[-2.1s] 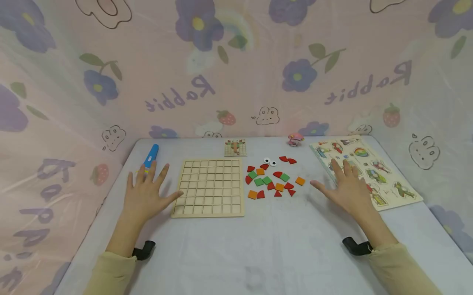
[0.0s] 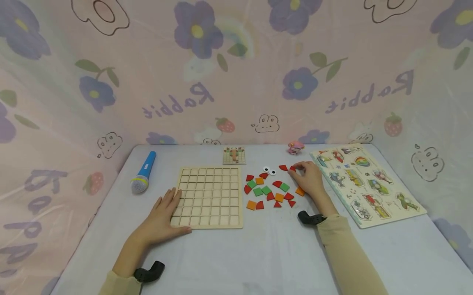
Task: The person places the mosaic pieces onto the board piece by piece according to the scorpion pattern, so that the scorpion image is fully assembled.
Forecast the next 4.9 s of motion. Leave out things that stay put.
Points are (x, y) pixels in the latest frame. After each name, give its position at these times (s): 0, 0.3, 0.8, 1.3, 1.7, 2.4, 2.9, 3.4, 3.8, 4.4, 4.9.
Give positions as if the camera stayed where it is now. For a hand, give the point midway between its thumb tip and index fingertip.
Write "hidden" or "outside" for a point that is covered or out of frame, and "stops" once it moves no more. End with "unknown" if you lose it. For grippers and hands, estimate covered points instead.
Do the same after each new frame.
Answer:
red quarter-circle mosaic piece: (293, 169) (293, 168) (289, 172) (288, 172) (283, 168) (236, 173) (235, 175) stops
right hand: (295, 169) (294, 169) (294, 172) (290, 173) (285, 170) (236, 174) (234, 177) (234, 178) (233, 178) (250, 165) (288, 158)

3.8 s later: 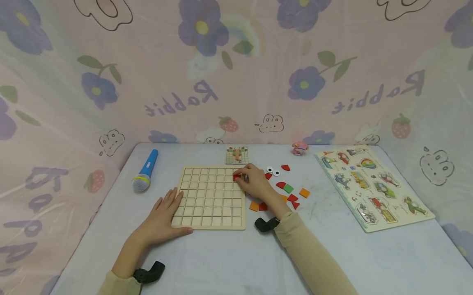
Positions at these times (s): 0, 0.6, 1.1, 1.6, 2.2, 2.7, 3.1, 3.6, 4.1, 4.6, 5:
red quarter-circle mosaic piece: (285, 168) (285, 168) (285, 168) (285, 167) (287, 168) (288, 164) (286, 163) (265, 158) (232, 172) stops
right hand: (236, 178) (254, 165) (292, 159) (290, 168) (290, 167) (293, 165) (290, 164) (269, 159) (234, 173) stops

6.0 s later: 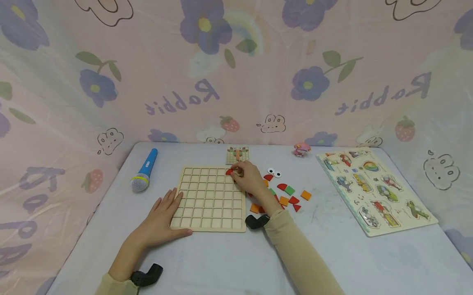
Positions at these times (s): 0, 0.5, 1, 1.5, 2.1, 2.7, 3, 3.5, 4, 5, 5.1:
green square mosaic piece: (290, 190) (290, 190) (290, 190) (290, 190) (290, 189) (290, 187) (288, 185) (251, 177) (232, 176) stops
right hand: (232, 172) (249, 163) (286, 185) (292, 192) (294, 191) (295, 189) (292, 186) (254, 179) (235, 178) stops

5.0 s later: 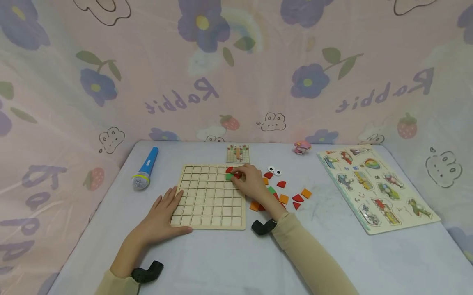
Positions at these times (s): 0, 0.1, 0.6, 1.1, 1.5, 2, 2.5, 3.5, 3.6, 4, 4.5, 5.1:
white round eye piece: (278, 172) (278, 172) (278, 172) (278, 172) (278, 172) (278, 170) (279, 170) (280, 167) (280, 165) (259, 163) (229, 160) (221, 168)
right hand: (232, 177) (232, 177) (232, 175) (272, 156) (285, 168) (281, 171) (283, 170) (283, 168) (282, 167) (262, 164) (231, 162) (221, 169)

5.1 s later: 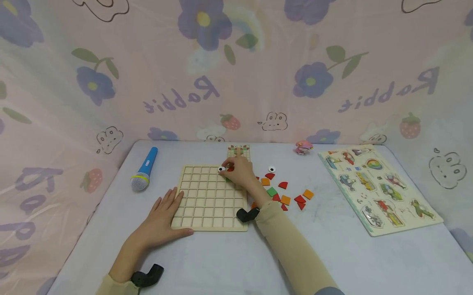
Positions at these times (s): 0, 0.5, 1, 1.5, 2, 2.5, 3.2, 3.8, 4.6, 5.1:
right hand: (222, 170) (222, 170) (229, 165) (263, 163) (277, 170) (278, 175) (274, 178) stops

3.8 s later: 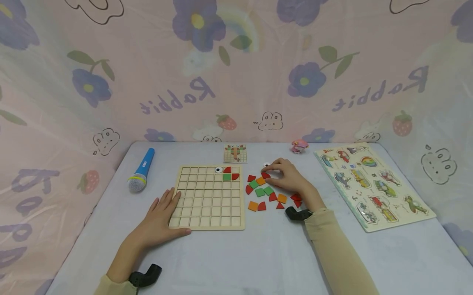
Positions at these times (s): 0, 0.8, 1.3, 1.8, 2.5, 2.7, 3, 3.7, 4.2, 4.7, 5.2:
red quarter-circle mosaic piece: (265, 175) (267, 175) (267, 175) (267, 176) (267, 174) (267, 173) (257, 172) (220, 176) stops
right hand: (266, 177) (269, 177) (269, 178) (269, 178) (270, 176) (269, 174) (259, 174) (221, 178) stops

